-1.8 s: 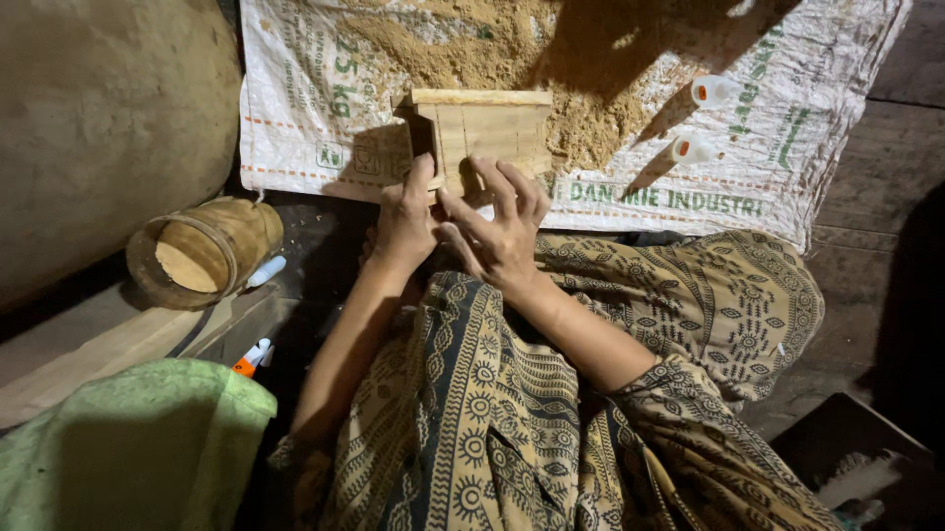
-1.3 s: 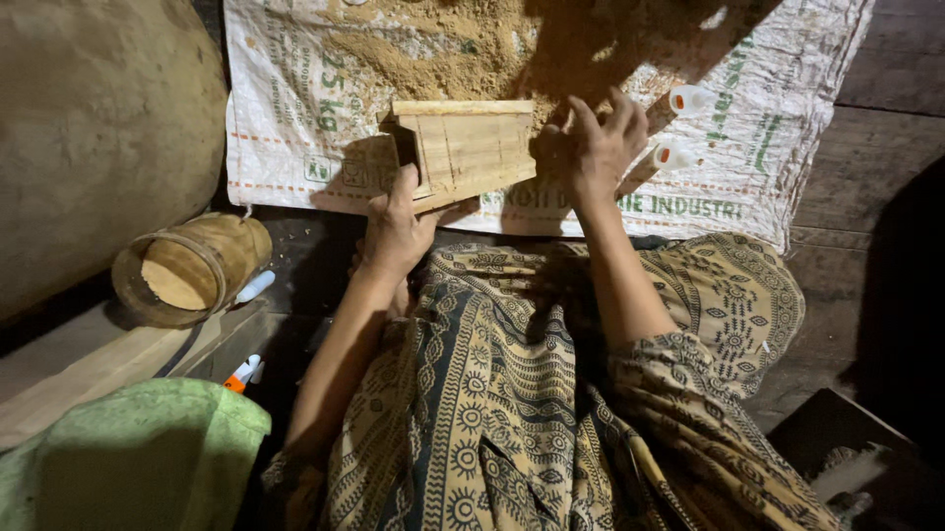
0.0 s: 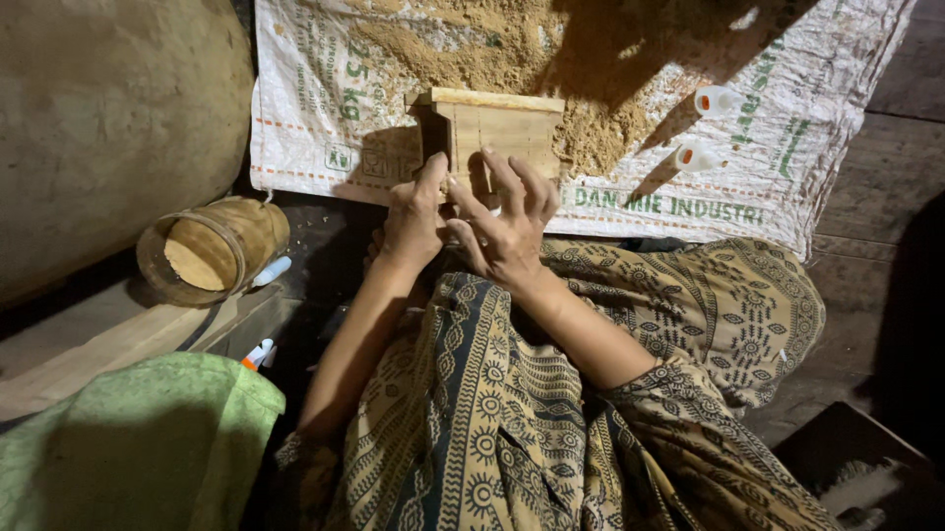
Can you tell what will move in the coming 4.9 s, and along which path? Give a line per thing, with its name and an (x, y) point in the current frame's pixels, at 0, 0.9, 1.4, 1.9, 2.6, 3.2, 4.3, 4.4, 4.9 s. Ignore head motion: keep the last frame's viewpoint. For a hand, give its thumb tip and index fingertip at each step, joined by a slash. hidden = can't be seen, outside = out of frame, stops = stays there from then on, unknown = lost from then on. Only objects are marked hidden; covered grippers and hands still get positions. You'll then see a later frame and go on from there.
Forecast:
right hand: (450, 218)/(448, 182) (459, 226)/(447, 191) (474, 223)/(471, 187) (493, 202)/(493, 160) (504, 213)/(507, 167) (547, 199)/(552, 172) (495, 210)/(496, 180) (488, 222)/(485, 193) (458, 229)/(455, 196)

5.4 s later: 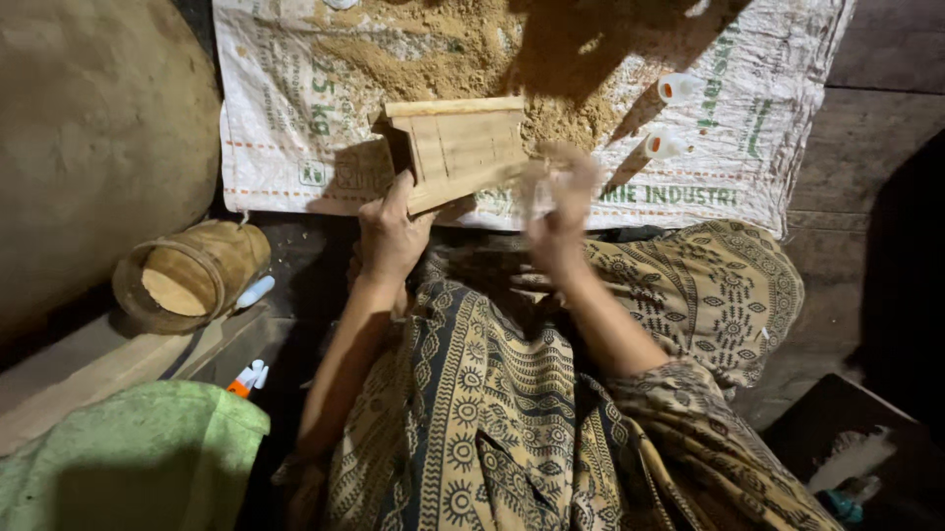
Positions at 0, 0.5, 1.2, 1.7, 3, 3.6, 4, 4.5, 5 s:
small white plastic glue bottle: (666, 145) (666, 145) (666, 145) (666, 145) (666, 145) (666, 145) (670, 146) (509, 212) (499, 213)
left hand: (432, 207)/(418, 180) (432, 211)/(425, 179) (433, 202)/(431, 181) (434, 219)/(433, 198) (429, 202)/(426, 185) stops
right hand: (529, 167)/(517, 169) (571, 150)/(578, 158) (442, 224)/(430, 211) (443, 230)/(437, 208) (474, 214)/(474, 179) (604, 183)/(630, 176) (651, 139)/(672, 132) (498, 222)/(503, 199) (499, 226)/(499, 205)

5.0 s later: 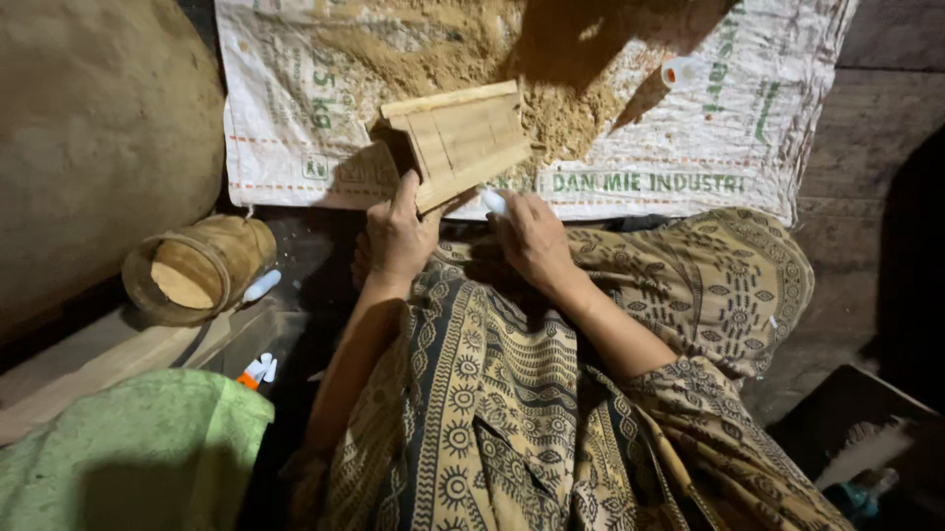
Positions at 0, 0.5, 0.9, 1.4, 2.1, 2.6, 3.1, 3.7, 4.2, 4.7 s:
left hand: (443, 203)/(424, 176) (440, 206)/(423, 178) (439, 208)/(425, 179) (434, 205)/(419, 174) (450, 208)/(423, 178) (440, 201)/(418, 175) (462, 208)/(427, 180) (451, 208)/(429, 182) (454, 198)/(424, 186) (457, 203)/(424, 187)
right hand: (498, 217)/(498, 195) (492, 220)/(489, 195) (489, 213)/(485, 192) (486, 216)/(482, 188) (469, 223)/(486, 196) (484, 220)/(485, 188) (484, 216)/(483, 197) (488, 217)/(487, 192) (476, 219)/(479, 194) (484, 214)/(486, 187)

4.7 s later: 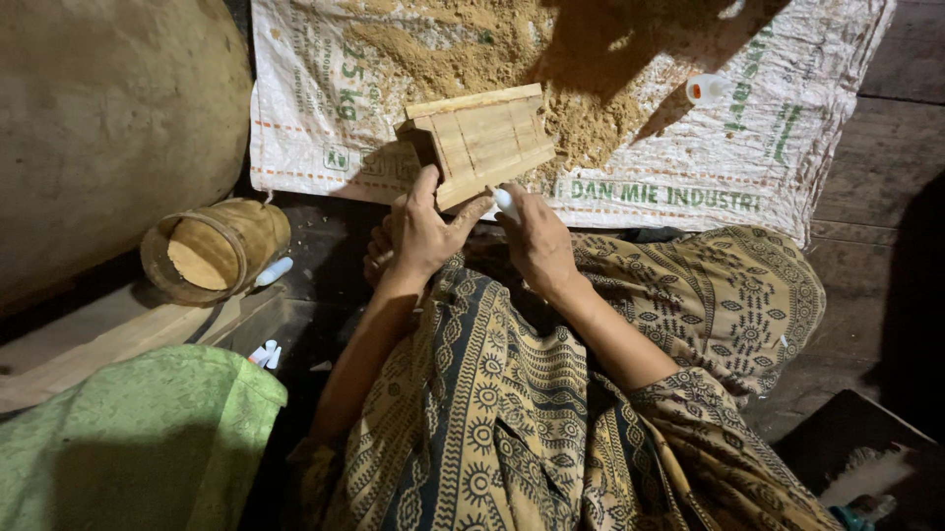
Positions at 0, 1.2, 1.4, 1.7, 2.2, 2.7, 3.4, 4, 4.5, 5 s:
small white plastic glue bottle: (506, 204) (506, 200) (507, 204) (519, 206) (480, 218) (513, 203) (479, 221) (477, 221) (488, 215) (509, 208)
left hand: (479, 201)/(448, 184) (479, 195)/(447, 182) (473, 197)/(450, 183) (472, 202)/(449, 180) (460, 211)/(452, 180) (463, 209)/(450, 179) (455, 217)/(453, 181) (451, 217)/(454, 184) (455, 216)/(454, 181) (459, 211)/(449, 179)
right hand: (501, 215)/(506, 188) (515, 214)/(510, 185) (508, 216)/(505, 190) (511, 216)/(522, 188) (476, 222)/(476, 191) (509, 212)/(516, 189) (486, 226)/(486, 212) (484, 229)/(482, 214) (497, 223)/(496, 211) (514, 215)/(516, 204)

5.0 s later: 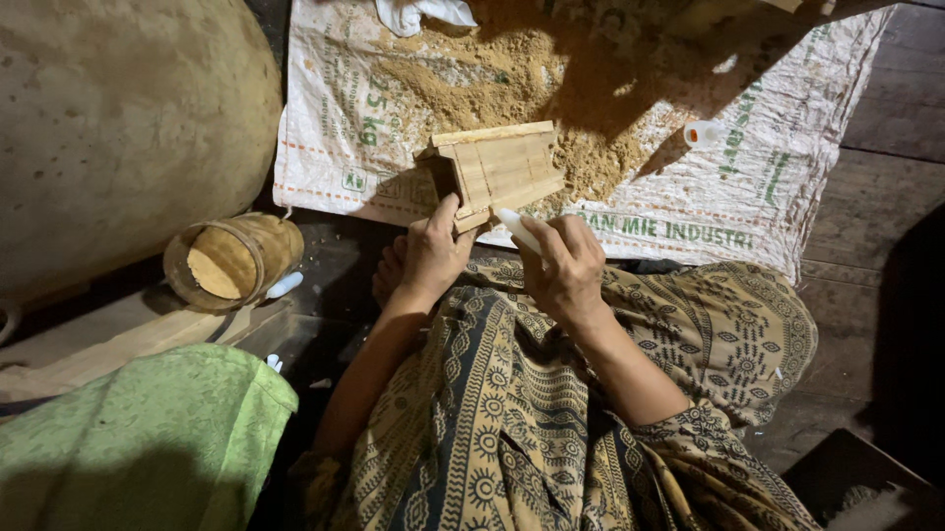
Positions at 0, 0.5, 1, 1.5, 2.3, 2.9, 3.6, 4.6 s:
small wooden box frame: (498, 171) (495, 172) (493, 173) (490, 172) (486, 172) (414, 141) (431, 114) (491, 113)
small white plastic glue bottle: (520, 230) (539, 225) (556, 217) (574, 210) (636, 190) (670, 167) (701, 149) (701, 141)
left hand: (470, 232)/(462, 202) (466, 233)/(460, 202) (469, 234)/(460, 201) (470, 234)/(458, 204) (475, 233)/(456, 206) (416, 193)/(421, 163) (373, 148)/(355, 139) (449, 150)/(452, 42)
right hand: (524, 236)/(527, 227) (536, 229)/(542, 219) (551, 223)/(557, 212) (567, 215)/(574, 205) (611, 193)/(635, 183) (659, 193)/(670, 170) (680, 180)/(722, 163) (578, 154)/(577, 153)

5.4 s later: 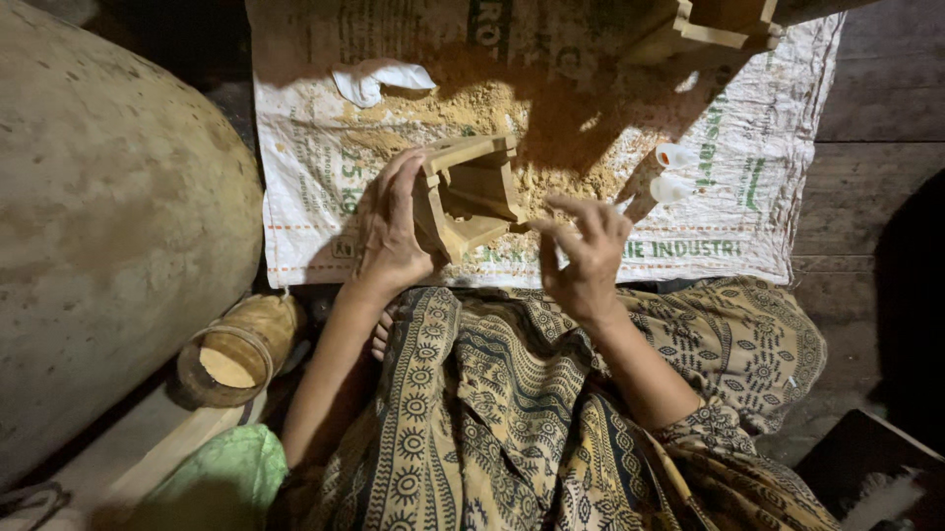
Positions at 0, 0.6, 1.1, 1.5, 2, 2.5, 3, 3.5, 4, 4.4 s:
small wooden box frame: (470, 196) (476, 197) (471, 195) (450, 188) (452, 186) (449, 178) (446, 173) (447, 170) (458, 177) (470, 185)
left hand: (426, 232)/(419, 156) (447, 223)/(433, 154) (442, 223)/(431, 153) (419, 231)/(400, 148) (402, 237)/(396, 142) (426, 222)/(392, 137) (402, 232)/(389, 126) (425, 226)/(386, 121) (451, 223)/(403, 130) (445, 226)/(418, 137)
right hand: (552, 224)/(532, 225) (556, 223)/(530, 227) (562, 226)/(519, 211) (555, 193)/(553, 188) (530, 158)/(534, 149) (498, 133)/(498, 134) (500, 107)/(495, 92) (529, 101)/(526, 88) (550, 194)/(543, 188) (556, 182)/(555, 189)

